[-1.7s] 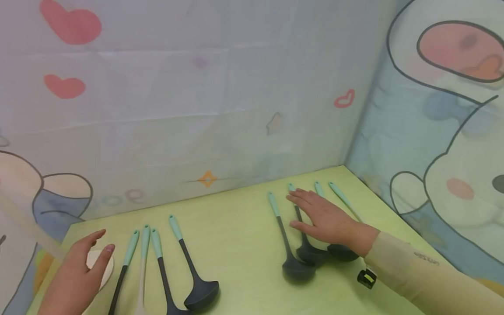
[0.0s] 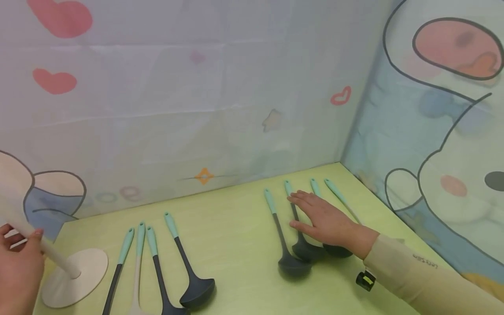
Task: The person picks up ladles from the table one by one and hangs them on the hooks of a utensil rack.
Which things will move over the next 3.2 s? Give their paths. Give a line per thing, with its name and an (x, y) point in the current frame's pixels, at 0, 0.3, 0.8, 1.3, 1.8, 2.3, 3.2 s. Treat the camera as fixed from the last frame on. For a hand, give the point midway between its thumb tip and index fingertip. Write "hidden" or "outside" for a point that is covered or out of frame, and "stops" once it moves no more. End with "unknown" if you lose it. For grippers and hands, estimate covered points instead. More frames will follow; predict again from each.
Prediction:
white utensil rack: (22, 227) (19, 228) (5, 216) (25, 190) (84, 166) (163, 165) (212, 176)
left hand: (47, 221) (40, 222) (30, 211) (60, 189) (122, 176) (187, 172) (226, 181)

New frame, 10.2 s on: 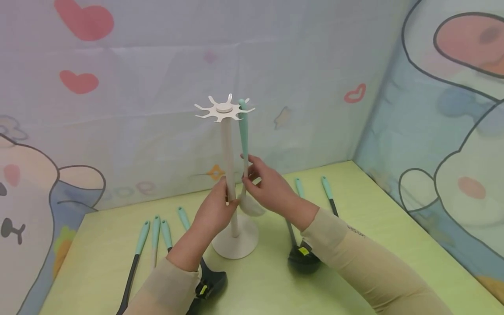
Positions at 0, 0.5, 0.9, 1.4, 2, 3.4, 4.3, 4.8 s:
black serving spoon with mint handle: (332, 204) (332, 204) (332, 204) (332, 204) (332, 204) (336, 207) (336, 201) (338, 185)
right hand: (250, 166) (255, 171) (267, 169) (288, 165) (317, 164) (331, 189) (329, 180) (331, 164)

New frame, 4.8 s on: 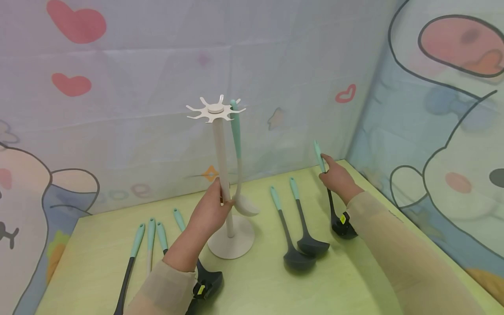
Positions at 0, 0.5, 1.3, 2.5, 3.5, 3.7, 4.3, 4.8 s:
black serving spoon with mint handle: (327, 181) (323, 166) (302, 158) (278, 158) (267, 164) (265, 165) (258, 169) (251, 170)
right hand: (324, 163) (322, 149) (301, 142) (280, 144) (269, 149) (267, 150) (260, 154) (255, 155)

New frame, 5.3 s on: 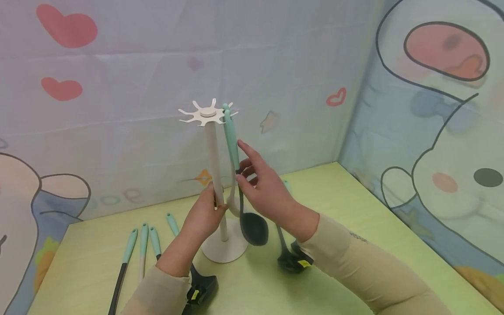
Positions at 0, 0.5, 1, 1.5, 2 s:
right hand: (245, 160) (245, 162) (250, 165) (264, 165) (276, 169)

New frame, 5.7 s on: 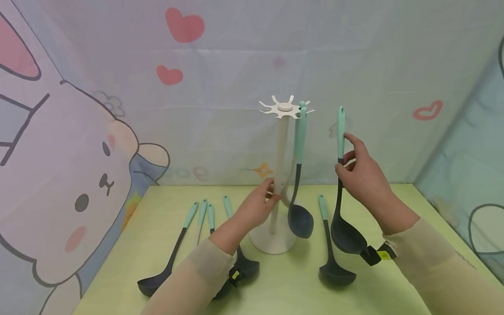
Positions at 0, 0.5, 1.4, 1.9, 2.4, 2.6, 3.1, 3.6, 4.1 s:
black ladle with mint handle: (340, 175) (332, 172) (313, 187) (310, 188) (307, 189) (305, 188) (298, 186) (293, 184) (293, 182)
right hand: (342, 149) (332, 146) (313, 163) unknown

